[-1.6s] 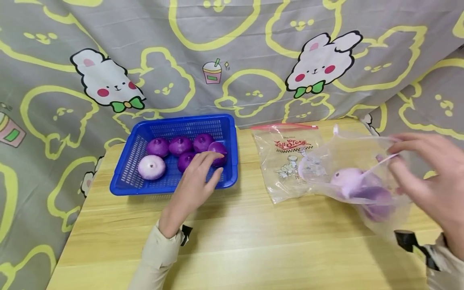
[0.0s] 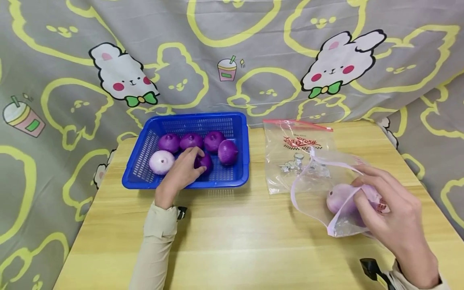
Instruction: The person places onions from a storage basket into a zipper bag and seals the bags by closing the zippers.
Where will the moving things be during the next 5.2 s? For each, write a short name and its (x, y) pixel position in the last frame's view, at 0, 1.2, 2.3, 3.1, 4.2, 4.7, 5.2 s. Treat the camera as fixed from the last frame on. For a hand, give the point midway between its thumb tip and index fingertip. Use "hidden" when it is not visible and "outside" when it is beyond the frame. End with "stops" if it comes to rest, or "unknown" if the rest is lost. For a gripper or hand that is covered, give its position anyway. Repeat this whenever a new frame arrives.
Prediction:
clear bag with lilac zipper: (337, 195) (339, 196) (334, 194) (334, 191) (342, 203) stops
dark purple onion: (203, 164) (205, 163) (206, 158) (252, 168) (329, 183) (331, 181) (343, 176)
left hand: (204, 162) (205, 158) (208, 155) (248, 169) (327, 186) (318, 189) (318, 193)
right hand: (363, 187) (363, 189) (350, 186) (352, 184) (345, 195) (345, 192) (344, 190)

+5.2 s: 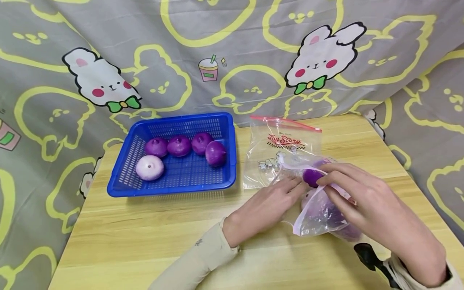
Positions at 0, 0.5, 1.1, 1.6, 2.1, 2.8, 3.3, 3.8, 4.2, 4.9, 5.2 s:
clear bag with lilac zipper: (324, 201) (316, 199) stops
left hand: (303, 191) (280, 188) (255, 168) (234, 154) (220, 147) (220, 153) (218, 159) (220, 158) (220, 156) (220, 153) (220, 151)
right hand: (323, 189) (322, 188) (327, 189) (327, 190) (327, 189) (327, 188) (326, 188) (327, 189) (327, 189) (328, 189) (333, 188)

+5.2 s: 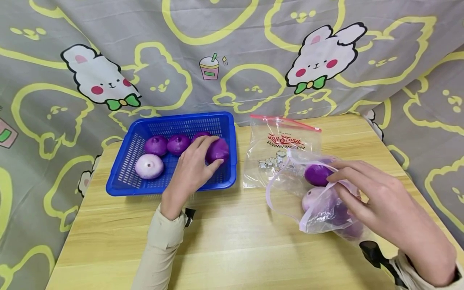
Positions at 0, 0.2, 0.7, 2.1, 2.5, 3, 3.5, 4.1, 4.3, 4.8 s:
clear bag with lilac zipper: (319, 197) (320, 197) (322, 196) (321, 207) (323, 206) (332, 205) (327, 210) (316, 214) (315, 215) (309, 212)
dark purple onion: (318, 175) (320, 174) (323, 174) (313, 181) (314, 181) (323, 178) (320, 185) (318, 189) (318, 188) (314, 187)
purple onion: (218, 151) (219, 150) (231, 154) (293, 200) (293, 201) (296, 195) (301, 199) (294, 197) stops
white and purple onion: (315, 201) (317, 200) (318, 199) hidden (315, 206) (324, 211) (319, 218) (312, 220) (313, 219) (309, 217)
left hand: (221, 150) (222, 149) (236, 154) (297, 205) (293, 204) (293, 212) (292, 217) (273, 208) (247, 181) (208, 157)
right hand: (335, 188) (339, 187) (345, 185) (326, 195) (332, 193) (357, 180) (356, 190) (344, 191) (343, 191) (333, 190)

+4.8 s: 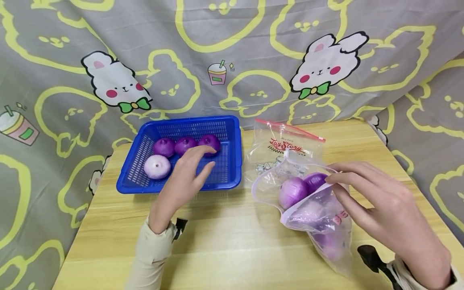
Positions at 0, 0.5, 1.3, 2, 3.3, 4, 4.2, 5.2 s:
clear bag with lilac zipper: (310, 208) (302, 207) (297, 207) (299, 209) (309, 212) (310, 213) (312, 213) (330, 218)
dark purple onion: (315, 184) (307, 185) (308, 187) (309, 189) (314, 184) (312, 186) (314, 186) (340, 210)
purple onion: (294, 193) (287, 190) (283, 191) (282, 190) (291, 192) hidden hidden hidden
pale lilac onion: (157, 167) (157, 167) (158, 166) (158, 170) (254, 174) (291, 192) (291, 193) (315, 238)
white and purple onion: (310, 213) (303, 211) (300, 213) (298, 211) (307, 214) (304, 214) (305, 214) hidden
left hand: (214, 157) (178, 156) (162, 162) (160, 166) (247, 175) (280, 199) (272, 195) (279, 190)
right hand: (333, 187) (314, 178) (301, 182) (319, 181) (327, 188) (327, 189) (330, 189) (355, 164)

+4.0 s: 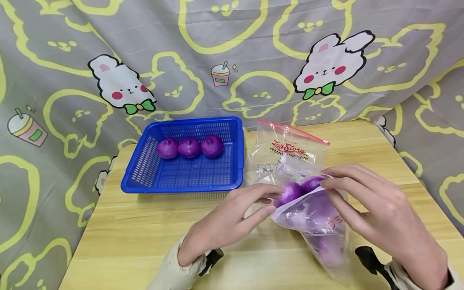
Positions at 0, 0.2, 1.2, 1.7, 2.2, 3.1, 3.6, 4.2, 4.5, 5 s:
clear bag with lilac zipper: (310, 216) (313, 216) (332, 221) (327, 211) (307, 206) (291, 193) (283, 193) (280, 194) (270, 194) (269, 195)
dark purple onion: (313, 188) (315, 188) (342, 213) hidden hidden hidden hidden hidden hidden hidden
pale lilac onion: (289, 195) (289, 196) (312, 240) (337, 224) (318, 214) (296, 189) hidden hidden hidden (267, 196)
left hand: (281, 201) (272, 197) (280, 192) (274, 186) (231, 173) (247, 172) (244, 174) (241, 176) (233, 177) (230, 177)
right hand: (328, 192) (331, 192) (358, 166) unknown

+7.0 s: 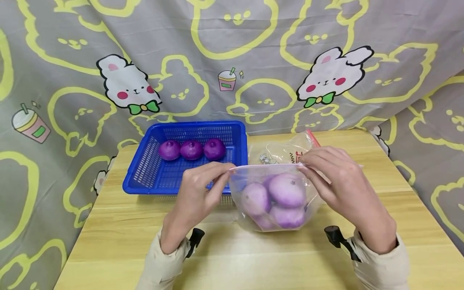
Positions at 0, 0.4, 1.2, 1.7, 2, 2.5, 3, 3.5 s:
pale lilac onion: (286, 190) (283, 189) (282, 188) (280, 187) (280, 187) (277, 185) (274, 188) (280, 189)
left hand: (234, 172) (226, 170) (222, 168) (219, 166) (217, 166) (214, 164) (215, 170) (227, 170)
right hand: (300, 168) (306, 165) (326, 165) (333, 164) (341, 162) (339, 157) (338, 151) (340, 175)

